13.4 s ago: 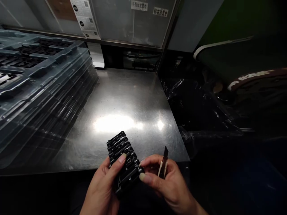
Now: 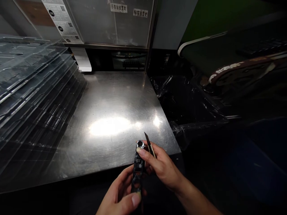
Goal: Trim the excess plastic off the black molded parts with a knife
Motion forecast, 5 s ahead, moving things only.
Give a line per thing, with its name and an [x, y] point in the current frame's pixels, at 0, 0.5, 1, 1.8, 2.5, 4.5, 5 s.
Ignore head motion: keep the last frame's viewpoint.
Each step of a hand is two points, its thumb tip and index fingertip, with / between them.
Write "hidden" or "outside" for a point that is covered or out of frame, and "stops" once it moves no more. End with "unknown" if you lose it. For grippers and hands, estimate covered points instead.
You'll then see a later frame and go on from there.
black ribbed molded plastic part: [138, 170] [134, 166] [131, 164] [130, 163] [129, 162] [138, 180] [134, 184]
utility knife: [150, 148] [148, 142] [146, 155] [142, 157] [141, 157] [152, 151] [157, 153]
right hand: [139, 149]/[136, 149] [146, 142]/[141, 146] [147, 157]/[144, 162] [143, 157]/[144, 164] [142, 156]/[148, 166] [141, 151]/[134, 158] [144, 154]/[142, 158]

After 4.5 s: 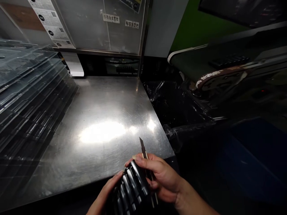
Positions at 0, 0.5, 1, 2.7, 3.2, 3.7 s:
black ribbed molded plastic part: [131, 190] [127, 195] [124, 196] hidden hidden outside
utility knife: [145, 156] [151, 159] [149, 157] [128, 159] [122, 188] [130, 181]
right hand: [133, 158]/[127, 166] [137, 160]/[135, 165] [142, 163]/[140, 164] [125, 162]/[121, 177] [122, 191]/[120, 197] [114, 199]/[126, 205]

